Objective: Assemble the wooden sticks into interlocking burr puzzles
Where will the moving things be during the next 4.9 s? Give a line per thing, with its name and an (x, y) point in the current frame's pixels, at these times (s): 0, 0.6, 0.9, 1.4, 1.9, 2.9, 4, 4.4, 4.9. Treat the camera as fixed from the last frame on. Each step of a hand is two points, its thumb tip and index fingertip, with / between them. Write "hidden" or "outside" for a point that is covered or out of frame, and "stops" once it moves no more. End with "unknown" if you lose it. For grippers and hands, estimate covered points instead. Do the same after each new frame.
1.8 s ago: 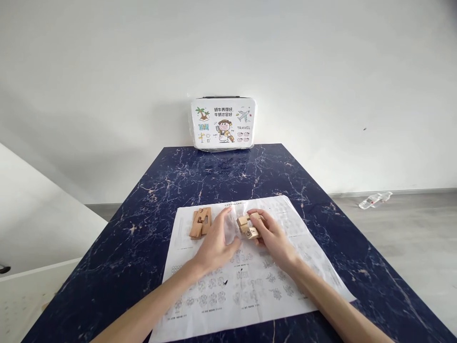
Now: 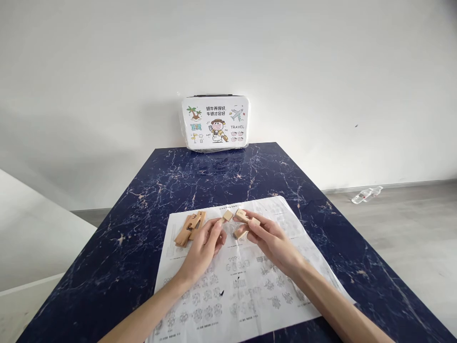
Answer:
short notched wooden block: (224, 220) (226, 233) (229, 232) (229, 227) (229, 230) (228, 233) (224, 234) (225, 232) (228, 232)
short notched wooden block: (246, 218) (235, 220) (235, 224) (232, 226) (227, 230) (227, 229) (233, 232) (230, 241) (232, 244)
short notched wooden block: (241, 232) (241, 232) (241, 232) (241, 232) (241, 232) (241, 232) (245, 219) (239, 231) (237, 234)
left hand: (222, 222)/(226, 229) (226, 224)/(227, 243) (228, 227)/(233, 243) (232, 230)/(231, 248) (230, 230)/(228, 248) (224, 224)/(221, 243) (225, 225)/(223, 243) (220, 225)/(227, 230) (222, 230)/(228, 226)
right hand: (250, 220)/(239, 213) (248, 224)/(236, 218) (242, 230)/(241, 226) (241, 234)/(236, 228) (239, 239)/(234, 237) (241, 239)/(235, 230) (252, 217)/(243, 212) (246, 226)/(235, 222) (238, 237)/(236, 229)

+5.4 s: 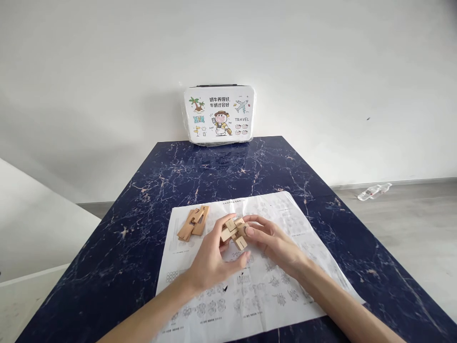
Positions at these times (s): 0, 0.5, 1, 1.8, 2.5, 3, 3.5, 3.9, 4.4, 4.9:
short notched wooden block: (231, 230) (231, 233) (233, 243) (274, 197) (271, 199) stops
short notched wooden block: (239, 240) (238, 241) (241, 246) (276, 198) (273, 199) hidden hidden hidden hidden hidden
short notched wooden block: (241, 228) (240, 229) (238, 238) (276, 200) (275, 200) hidden hidden hidden hidden hidden
flat notched wooden stick marked 3: (196, 217) (196, 217) (196, 217) (196, 218) (196, 219) (198, 221) (200, 222) (200, 223) (200, 228) (218, 243)
flat notched wooden stick marked 2: (187, 229) (187, 229) (187, 229) (186, 229) (185, 229) (187, 227) hidden hidden hidden (212, 246)
flat slotted wooden stick: (200, 225) (200, 225) (200, 225) (199, 226) (198, 226) (200, 226) hidden hidden hidden (212, 250)
left hand: (247, 252)/(239, 217) (248, 252)/(242, 220) (253, 264)/(248, 226) (221, 222)/(226, 209) (200, 240)/(199, 205) (201, 235)/(198, 204) (213, 233)/(211, 201) (213, 233)/(212, 206) (215, 240)/(214, 210) (230, 280)/(225, 212)
right hand: (245, 229)/(239, 224) (243, 234)/(236, 224) (246, 229)/(250, 245) (276, 200)/(276, 212) (268, 203)/(268, 213) (260, 208)/(265, 221) (256, 211)/(261, 225) (253, 213)/(259, 229) (236, 233)/(242, 243) (235, 237)/(239, 245)

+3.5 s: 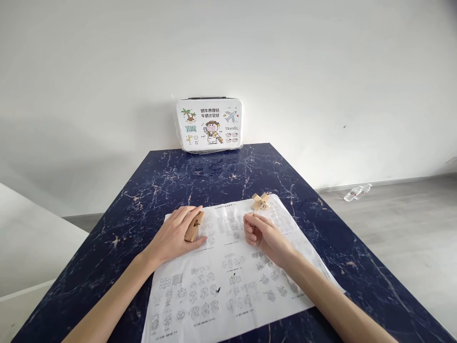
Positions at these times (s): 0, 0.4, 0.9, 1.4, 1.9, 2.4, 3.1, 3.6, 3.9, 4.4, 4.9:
flat notched wooden stick marked 3: (193, 227) (194, 228) (195, 232) (211, 245) (211, 247) (216, 253) (206, 235) (203, 232) stops
flat notched wooden stick marked 2: hidden hidden hidden (206, 248) (208, 252) (215, 255) (218, 252) (225, 237) (234, 225) (234, 233) (229, 234)
flat slotted wooden stick: hidden hidden hidden (205, 253) (207, 255) (213, 259) stops
left hand: (207, 237)/(204, 207) (206, 238)/(205, 212) (209, 244)/(207, 215) (223, 282)/(218, 217) (217, 277)/(216, 219) (224, 292)/(224, 225) (219, 253)/(211, 216) (216, 250)/(206, 214) (210, 248)/(207, 212) (210, 244)/(205, 209) (207, 231)/(211, 215)
right hand: (245, 213)/(251, 227) (243, 215)/(250, 230) (228, 235)/(234, 245) (227, 239)/(231, 247) (227, 251)/(217, 235) (226, 248)/(219, 238) (224, 253)/(223, 229) (223, 258)/(224, 220) (236, 237)/(234, 205) (235, 226)/(231, 214) (236, 233)/(230, 231)

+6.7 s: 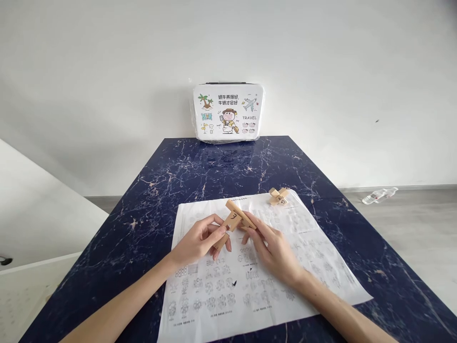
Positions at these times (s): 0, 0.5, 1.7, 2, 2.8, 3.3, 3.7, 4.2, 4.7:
flat notched wooden stick marked 3: (226, 232) (225, 233) (231, 222) (231, 225) (234, 221) (235, 221) stops
flat slotted wooden stick: (241, 214) (236, 219) (239, 214) (240, 216) (230, 226) (234, 228) stops
left hand: (229, 228)/(229, 235) (229, 228)/(231, 235) (228, 228)/(236, 235) (228, 231)/(236, 242) (229, 231)/(236, 241) (232, 236)/(242, 240) (235, 239)/(242, 247) stops
right hand: (251, 231)/(241, 212) (251, 236)/(240, 213) (251, 235)/(241, 210) (252, 238)/(243, 213) (243, 247)/(232, 223) (245, 237)/(234, 224) (247, 235)/(240, 230) stops

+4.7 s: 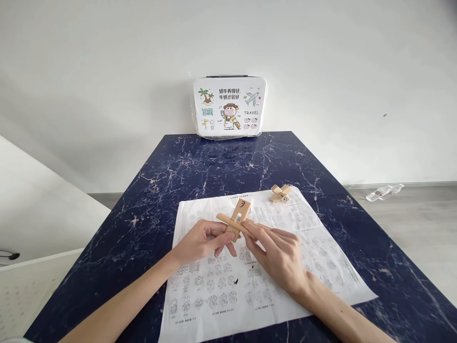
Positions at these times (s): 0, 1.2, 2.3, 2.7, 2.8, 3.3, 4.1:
flat notched wooden stick marked 3: (238, 217) (222, 205) (224, 205) (225, 205) (225, 205) (226, 207) (229, 212)
flat notched wooden stick marked 2: hidden (253, 226) (275, 221) (263, 225) (265, 221) (245, 219) (241, 228)
flat slotted wooden stick: (236, 226) (224, 210) (223, 211) (224, 211) (224, 211) (221, 209) (225, 219)
left hand: (236, 236)/(242, 245) (219, 210)/(221, 226) (221, 216)/(227, 228) (221, 216)/(228, 227) (221, 216)/(227, 228) (222, 215)/(228, 231) (225, 225)/(240, 231)
right hand: (249, 233)/(239, 226) (250, 224)/(250, 217) (277, 202)/(270, 202) (264, 217)/(256, 216) (266, 214)/(255, 217) (252, 228)/(246, 225) (249, 230)/(250, 226)

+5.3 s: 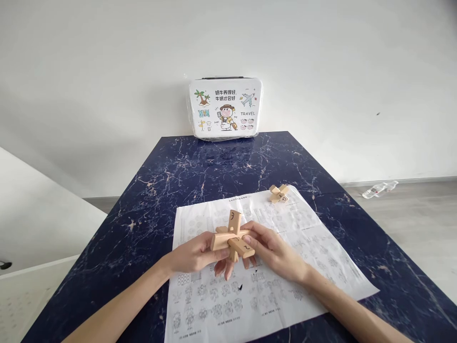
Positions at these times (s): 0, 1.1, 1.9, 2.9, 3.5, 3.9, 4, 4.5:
flat notched wooden stick marked 3: (233, 239) (235, 244) (273, 198) (290, 205) (296, 208) stops
flat notched wooden stick marked 2: (238, 245) (240, 250) (274, 199) (289, 205) (296, 209) stops
flat slotted wooden stick: (226, 239) (227, 246) (270, 197) (292, 209) (299, 206) stops
left hand: (235, 252)/(252, 253) (239, 269)/(258, 240) (235, 244)/(238, 253) stops
right hand: (243, 237)/(239, 243) (246, 237)/(238, 244) (263, 210)/(262, 211) (277, 200)/(259, 215) (282, 200)/(281, 209) (265, 208)/(262, 213) (259, 213)/(257, 220) (248, 222)/(253, 238)

